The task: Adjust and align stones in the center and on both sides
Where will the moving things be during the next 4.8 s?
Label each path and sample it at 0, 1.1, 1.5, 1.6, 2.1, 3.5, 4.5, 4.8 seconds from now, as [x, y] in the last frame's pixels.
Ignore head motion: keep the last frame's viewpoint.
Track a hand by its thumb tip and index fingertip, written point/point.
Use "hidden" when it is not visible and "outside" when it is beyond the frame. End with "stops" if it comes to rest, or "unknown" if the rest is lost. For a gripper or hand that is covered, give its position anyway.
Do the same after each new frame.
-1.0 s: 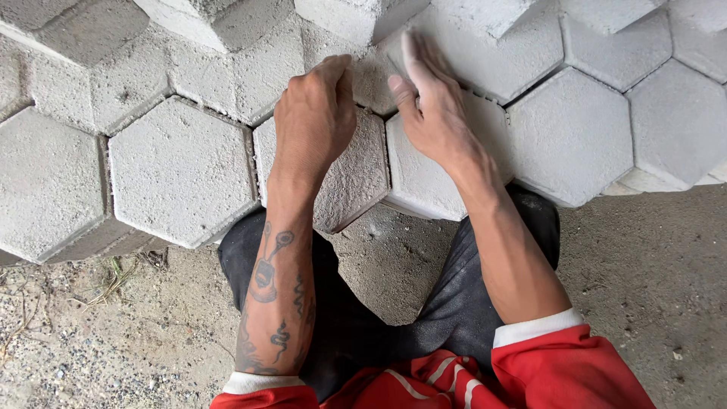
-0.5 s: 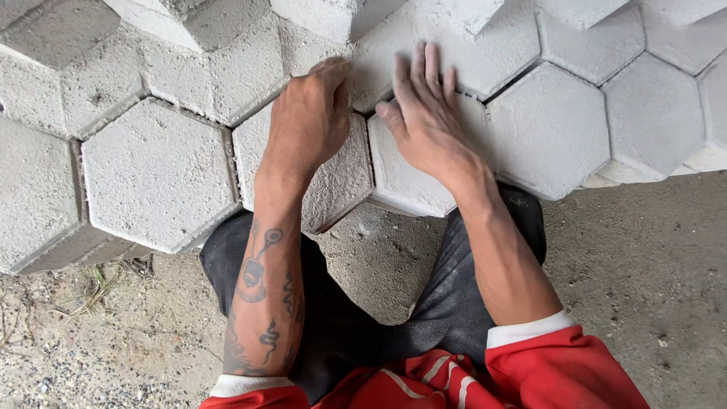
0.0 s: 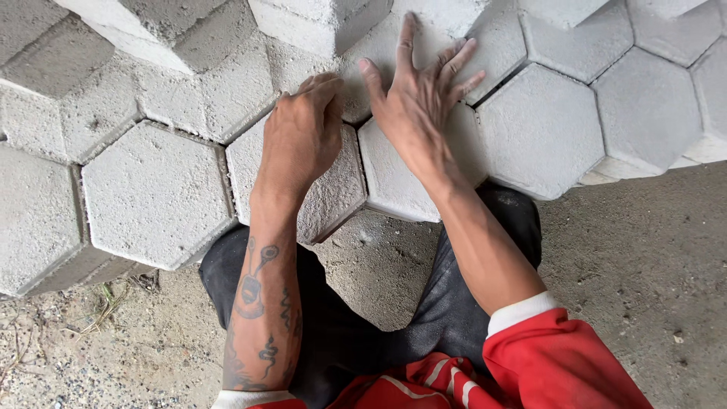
left hand: [339, 95]/[344, 91] [291, 104]/[309, 91] [282, 127]/[306, 76] [288, 118]/[308, 76] [368, 128]/[379, 111] unknown
right hand: [363, 66]/[413, 16] [345, 100]/[338, 61] [374, 113]/[380, 70] [380, 142]/[394, 91] [439, 187]/[476, 134] [417, 129]/[418, 115] [368, 127]/[391, 101] [363, 117]/[380, 121]

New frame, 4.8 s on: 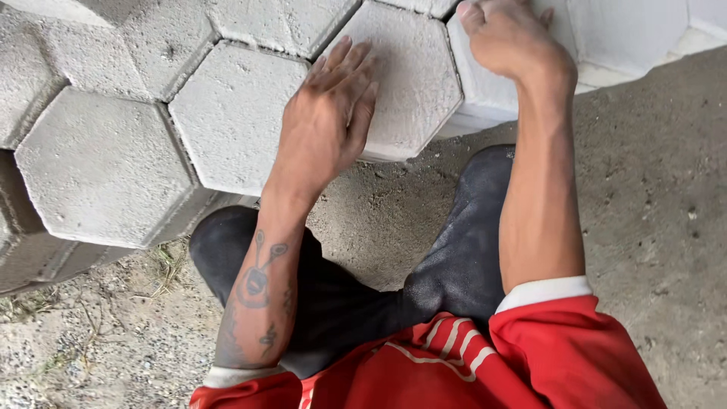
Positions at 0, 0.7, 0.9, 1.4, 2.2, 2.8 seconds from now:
left hand: [374, 90]/[379, 58] [342, 55]/[350, 31] [377, 60]/[383, 33] [361, 43]/[366, 24] [311, 29]/[322, 11] [317, 31]/[316, 44]
right hand: [471, 3]/[472, 12] [469, 16]/outside [469, 27]/outside [404, 86]/[417, 26] [370, 70]/[352, 18] [377, 160]/[348, 121]

